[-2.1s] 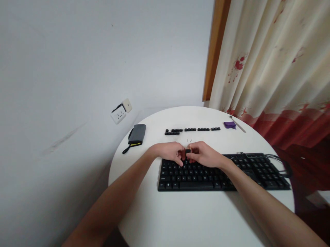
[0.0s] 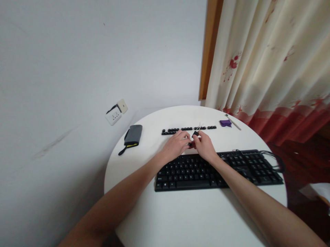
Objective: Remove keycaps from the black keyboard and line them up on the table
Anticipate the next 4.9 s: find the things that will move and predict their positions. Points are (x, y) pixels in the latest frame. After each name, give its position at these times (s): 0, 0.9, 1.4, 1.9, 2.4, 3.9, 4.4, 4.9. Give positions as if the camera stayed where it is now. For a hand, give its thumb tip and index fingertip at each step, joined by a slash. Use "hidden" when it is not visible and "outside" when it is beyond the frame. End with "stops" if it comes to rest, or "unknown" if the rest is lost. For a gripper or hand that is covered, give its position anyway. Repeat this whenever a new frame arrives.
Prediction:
wire keycap puller with black handle: (195, 134) (201, 129) (203, 127) (202, 128) (201, 129) (200, 129) (200, 129) (207, 125)
black keycap: (190, 144) (173, 126) (178, 132) stops
left hand: (190, 146)/(191, 145) (174, 128)/(173, 126) (179, 135)/(179, 133) (179, 135)/(179, 127) (179, 134)/(178, 126) (178, 135)/(181, 132) (178, 133)/(180, 129) (197, 181)/(198, 151)
right hand: (193, 135)/(194, 139) (199, 130)/(199, 133) (200, 130)/(200, 134) (200, 130)/(200, 134) (199, 131)/(199, 135) (197, 130)/(198, 135) (197, 131)/(198, 135) (203, 126)/(203, 130)

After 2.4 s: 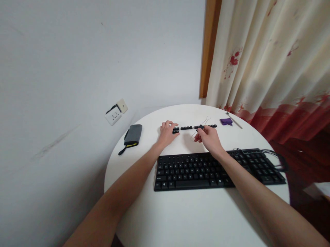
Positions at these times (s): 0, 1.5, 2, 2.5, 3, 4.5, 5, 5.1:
wire keycap puller with black handle: (201, 128) (199, 128) (199, 128) (206, 123) (206, 124) (180, 148) (183, 142) (185, 140)
black wired keyboard: (217, 169) (217, 169) (217, 169) (215, 170) (209, 169) (204, 169) stops
left hand: (178, 134)/(178, 125) (178, 134)/(181, 131) (177, 133)/(180, 128) (196, 181)/(198, 150) (186, 192)/(194, 152) (180, 164)/(177, 159) (181, 159)/(181, 156) (182, 154)/(182, 152)
right hand: (198, 130)/(198, 134) (197, 129)/(197, 134) (197, 130)/(197, 134) (203, 125)/(202, 129) (203, 126)/(202, 130) (180, 152)/(180, 156) (181, 144)/(182, 149) (184, 142)/(184, 146)

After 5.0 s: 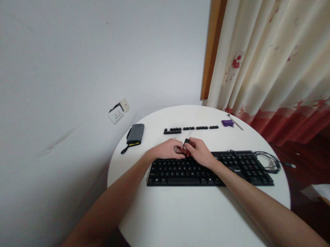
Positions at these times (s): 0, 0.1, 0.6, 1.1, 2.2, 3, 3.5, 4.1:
wire keycap puller with black handle: (187, 142) (189, 140) (194, 136) (194, 135) (198, 132) (200, 131) (201, 130) (202, 128)
black keycap: (183, 153) (185, 150) (188, 146) (188, 145) (186, 140) (179, 144) (185, 140) (183, 131)
left hand: (185, 158)/(184, 155) (186, 154)/(185, 151) (190, 149)/(190, 146) (188, 147)/(190, 146) (187, 142)/(188, 139) (178, 146)/(179, 145) (186, 141)/(186, 141) (185, 133)/(185, 132)
right hand: (185, 144)/(186, 149) (188, 141)/(188, 146) (191, 137)/(192, 141) (192, 138)/(193, 141) (196, 134)/(196, 137) (198, 133)/(199, 137) (198, 132)/(199, 136) (200, 130)/(200, 134)

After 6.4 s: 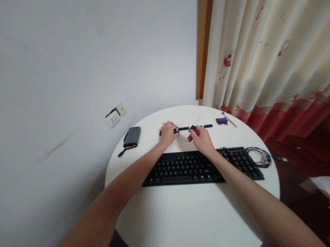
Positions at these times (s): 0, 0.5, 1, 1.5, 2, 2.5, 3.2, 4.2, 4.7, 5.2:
wire keycap puller with black handle: (192, 128) (192, 128) (193, 129) (192, 130) (191, 130) (192, 130) (179, 148) (182, 144) (192, 131) (192, 131)
left hand: (179, 133)/(178, 129) (178, 131)/(176, 127) (171, 134)/(173, 136) (174, 142)/(178, 134) (176, 141)/(179, 135) (176, 152)/(179, 149) (176, 163)/(176, 158) (181, 161)/(179, 158) (186, 144)/(185, 140) (186, 143)/(188, 141)
right hand: (190, 130)/(191, 135) (190, 131)/(191, 135) (190, 131)/(191, 135) (190, 132)/(190, 136) (189, 132)/(190, 136) (190, 132)/(191, 136) (179, 151)/(181, 156) (180, 146)/(180, 151) (188, 133)/(188, 136) (188, 131)/(189, 136)

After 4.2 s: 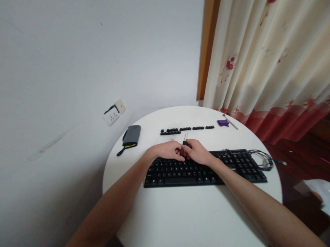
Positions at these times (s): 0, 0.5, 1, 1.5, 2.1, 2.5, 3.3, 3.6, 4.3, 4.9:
wire keycap puller with black handle: (185, 144) (196, 131) (196, 131) (205, 125) (207, 123) (207, 123) (206, 123) (205, 123) (208, 122) (195, 129)
black wired keyboard: (204, 169) (204, 169) (204, 169) (204, 169) (204, 169) (204, 169) (204, 169) (204, 169) (206, 167) (197, 167)
black keycap: hidden (188, 141) (189, 141) (182, 136) (182, 132) stops
left hand: (184, 162)/(181, 159) (189, 144)/(188, 141) (190, 143)/(192, 142) (183, 138)/(183, 137) (185, 134)/(185, 133) (184, 134)/(184, 129) (183, 134)/(182, 129) (183, 133)/(182, 129) (195, 166)/(195, 147) (181, 164)/(184, 147)
right hand: (183, 147)/(184, 152) (192, 133)/(192, 137) (192, 132)/(193, 136) (201, 125)/(200, 130) (204, 123)/(201, 128) (203, 123)/(201, 128) (202, 123)/(200, 129) (202, 124)/(200, 129) (204, 122)/(203, 127) (193, 132)/(194, 135)

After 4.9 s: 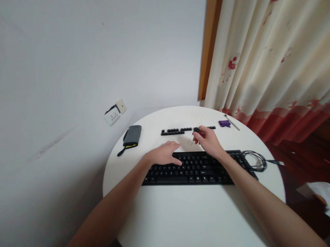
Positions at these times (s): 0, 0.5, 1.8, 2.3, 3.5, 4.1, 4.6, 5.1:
wire keycap puller with black handle: (196, 130) (182, 147) (193, 136) (197, 132) (211, 123) (210, 123) (207, 124) (196, 137)
black keycap: hidden hidden (187, 146) (188, 143) (186, 131) stops
left hand: (182, 165)/(184, 148) (179, 164)/(180, 159) (187, 148)/(189, 147) (188, 145)/(190, 143) (188, 133)/(188, 131) (187, 133)/(187, 131) (177, 133)/(179, 133) (186, 154)/(185, 157)
right hand: (194, 133)/(195, 136) (181, 151)/(183, 155) (189, 137)/(190, 140) (192, 134)/(193, 138) (208, 122)/(206, 127) (206, 123)/(205, 128) (203, 125)/(203, 129) (194, 140)/(195, 144)

